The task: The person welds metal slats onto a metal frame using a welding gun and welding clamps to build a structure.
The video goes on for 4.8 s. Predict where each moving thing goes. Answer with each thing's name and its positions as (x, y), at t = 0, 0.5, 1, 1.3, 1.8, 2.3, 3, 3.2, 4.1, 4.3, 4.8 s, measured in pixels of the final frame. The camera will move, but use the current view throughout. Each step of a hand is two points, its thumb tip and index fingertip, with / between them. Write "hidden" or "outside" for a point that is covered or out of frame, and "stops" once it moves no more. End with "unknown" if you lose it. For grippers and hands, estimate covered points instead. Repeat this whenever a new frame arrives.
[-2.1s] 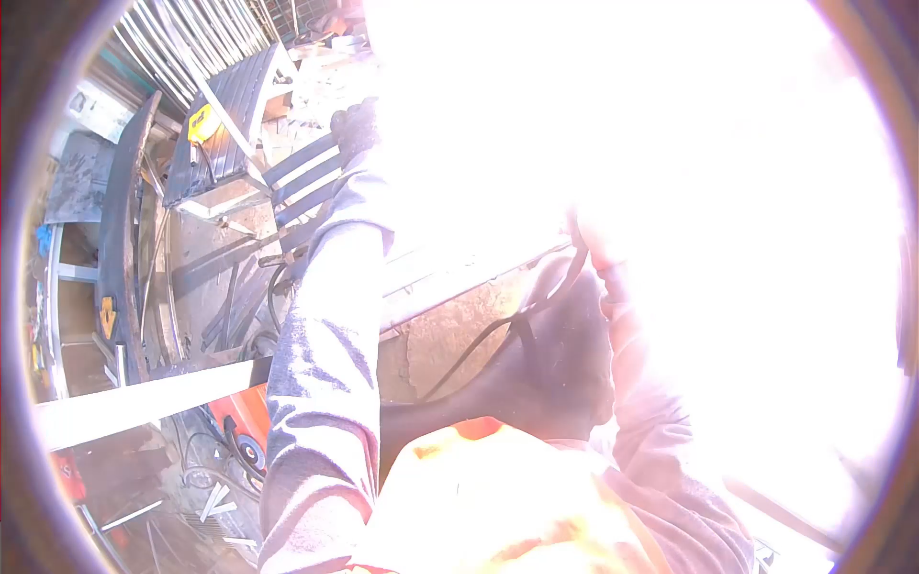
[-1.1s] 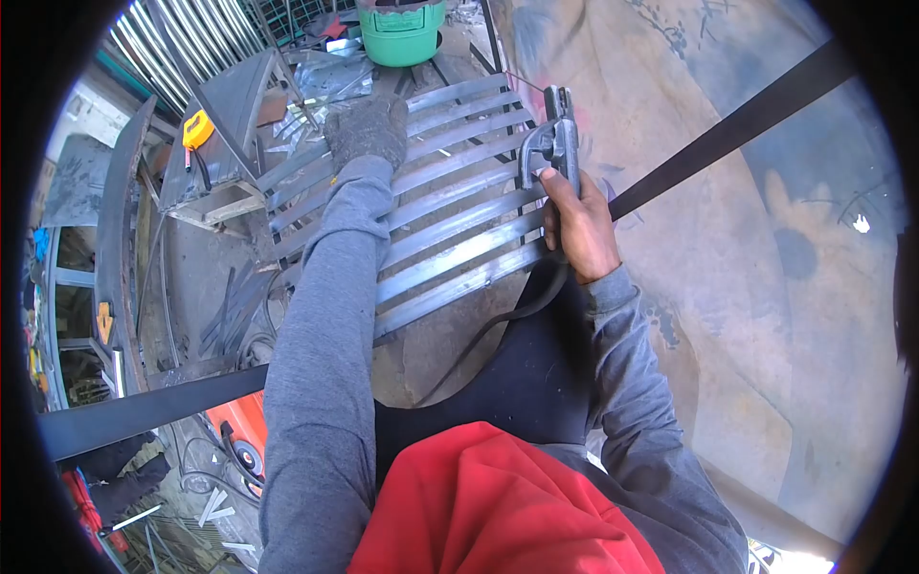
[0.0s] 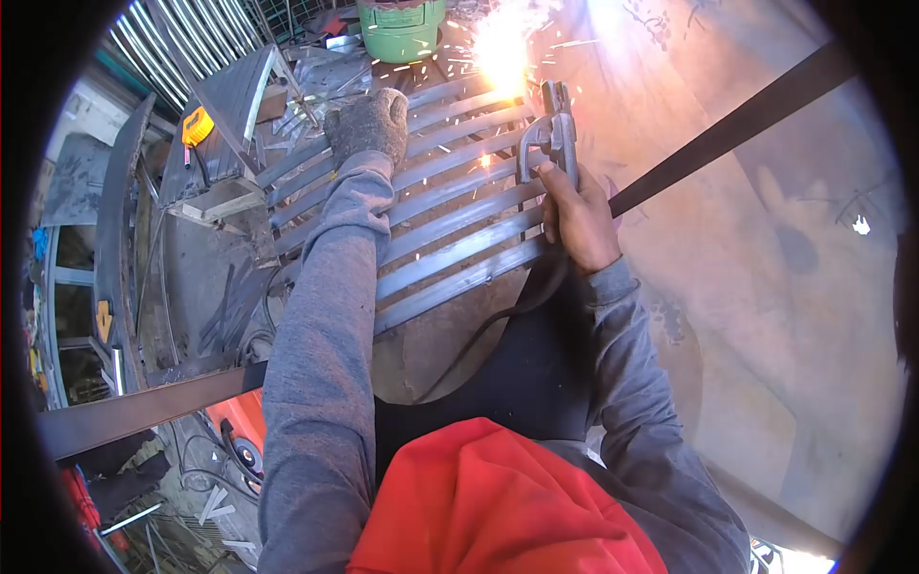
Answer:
welding electrode holder: (559, 142) (565, 143) (565, 148) (565, 151) (560, 150) (561, 152) (557, 150) (566, 149) (377, 195) (314, 204) (294, 208)
left hand: (401, 99)/(395, 101) (401, 101)/(389, 97) (402, 100)/(389, 96) (402, 99)/(390, 97) (401, 99)/(388, 96) (400, 100)/(388, 97) (401, 100)/(389, 100) (400, 100)/(391, 98) (390, 122)/(384, 112) (392, 118)/(390, 108) (389, 126)/(373, 100)

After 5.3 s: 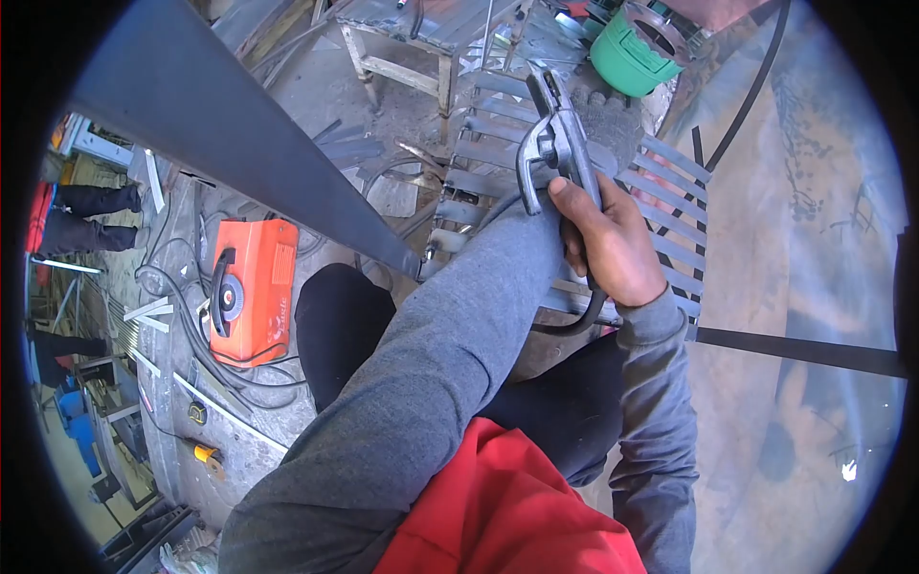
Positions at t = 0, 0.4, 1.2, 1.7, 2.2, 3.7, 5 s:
welding electrode holder: (563, 142) (562, 140) (561, 137) (559, 144) (557, 151) (552, 151) (584, 159)
left hand: (622, 148)/(625, 121) (624, 147)/(627, 124) (628, 137)/(630, 120) stops
right hand: (557, 182)/(560, 208) (555, 178)/(561, 204) (557, 175)/(550, 188) (554, 183)/(550, 198) (551, 191)/(556, 211) (549, 192)/(553, 214) (569, 204)/(563, 208)

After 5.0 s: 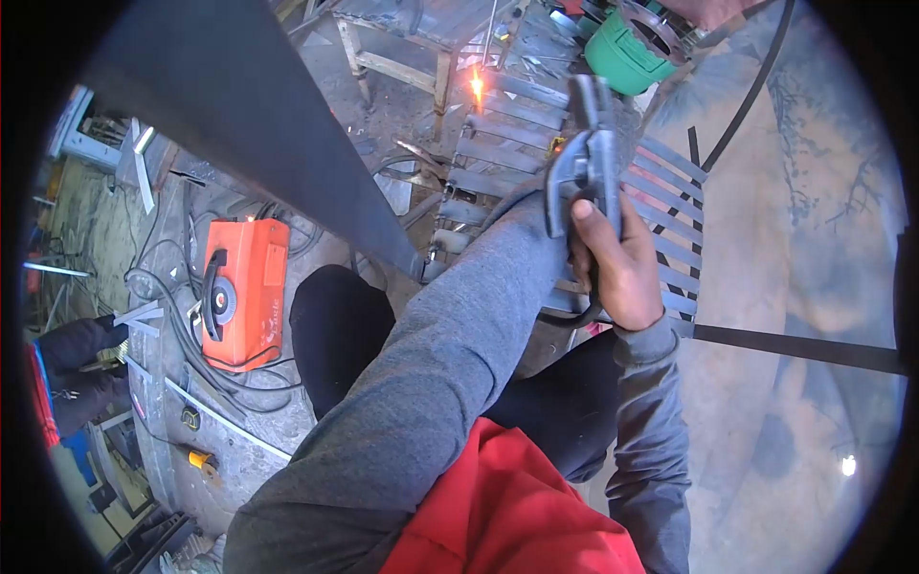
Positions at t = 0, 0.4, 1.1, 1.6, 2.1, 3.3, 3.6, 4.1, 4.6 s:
welding electrode holder: (595, 161) (679, 260) (657, 261) (671, 270) (707, 238) (670, 229) (696, 256) (686, 240) (691, 240)
flat metal slat: hidden hidden hidden hidden hidden hidden hidden (294, 145) (337, 34)
left hand: (627, 131)/(626, 115) (639, 140)/(630, 116) (645, 129)/(630, 111) (605, 253)/(611, 204) (603, 304)/(602, 241) (311, 162)/(310, 167) (288, 158)/(276, 152) (287, 158)/(285, 152) (307, 56)/(311, 52)
right hand: (581, 206)/(572, 209) (639, 277)/(636, 271) (621, 283)/(631, 272) (637, 287)/(639, 277) (676, 261)/(670, 252) (650, 244)/(642, 259) (674, 274)/(664, 278) (662, 257)/(654, 267) (661, 262)/(655, 260)

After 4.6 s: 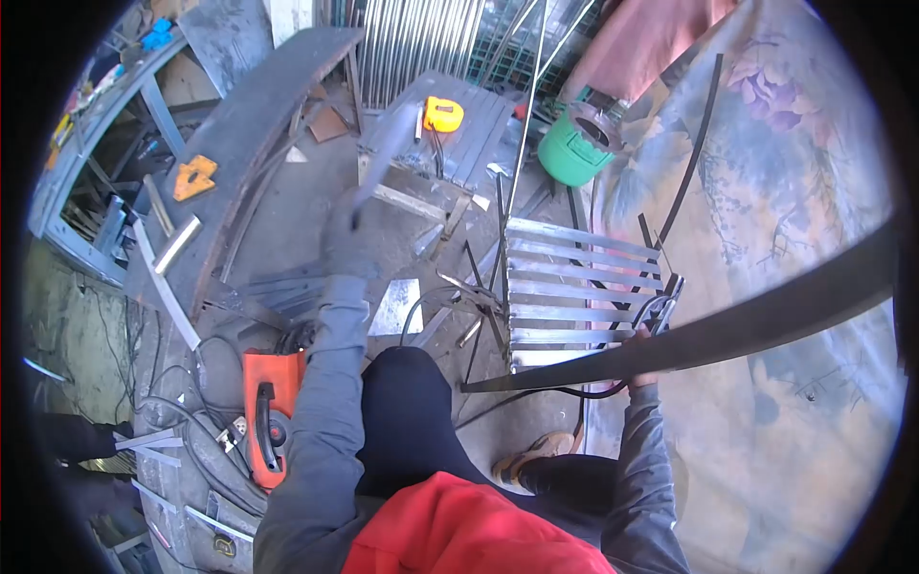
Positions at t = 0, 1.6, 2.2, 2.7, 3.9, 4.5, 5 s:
welding electrode holder: (661, 310) (714, 305) (665, 293) (654, 318) (650, 321) (669, 297) (752, 338)
flat metal slat: (372, 175) hidden hidden hidden (419, 264) (419, 264) hidden
flat metal slat: hidden hidden hidden hidden (319, 284) (355, 220) (606, 202)
left hand: (371, 205)/(367, 198) (477, 229)/(498, 215) (341, 334)/(340, 328) (365, 309)/(355, 305) (319, 285)/(319, 281) (352, 230)/(348, 219) (613, 207)/(606, 195)
right hand: (645, 331)/(639, 329) (697, 313)/(688, 313) (645, 331)/(639, 322) (624, 351)/(629, 332) (635, 338)/(629, 333) (636, 333)/(637, 328) (732, 345)/(725, 335)

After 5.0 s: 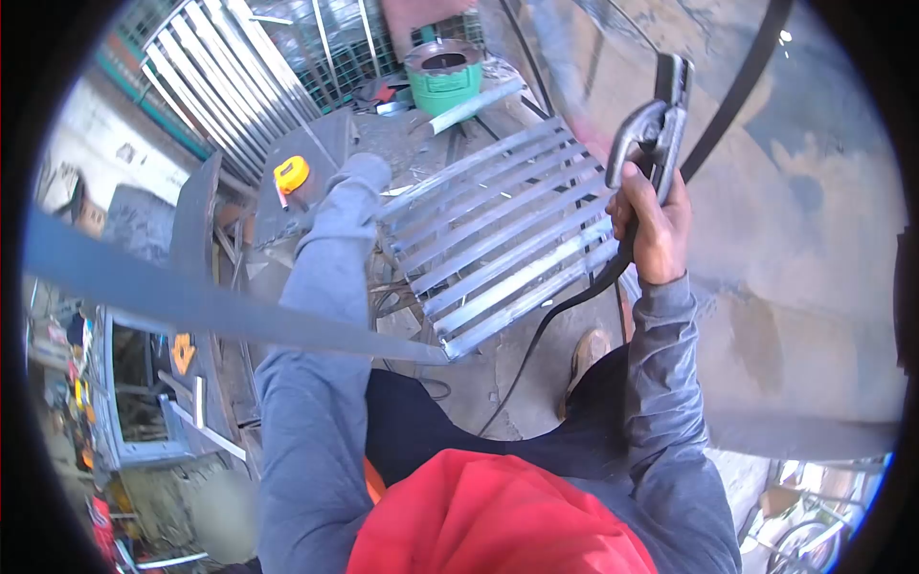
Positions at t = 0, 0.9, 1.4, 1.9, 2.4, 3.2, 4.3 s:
welding electrode holder: (659, 133) (673, 146) (662, 153) (635, 157) (639, 158) (636, 158) (630, 153)
flat metal slat: (428, 129) (458, 140) (446, 149) (446, 147) (441, 131) stops
left hand: (432, 129)/(429, 122) (481, 133)/(477, 124) (475, 133)/(464, 135) (480, 139)/(466, 130) (476, 128)/(462, 114) stops
right hand: (628, 165)/(623, 156) (646, 177)/(646, 180) (642, 182)/(638, 184) (611, 196)/(614, 187) (612, 201)/(619, 194) (606, 205)/(614, 193) (607, 195)/(613, 190)

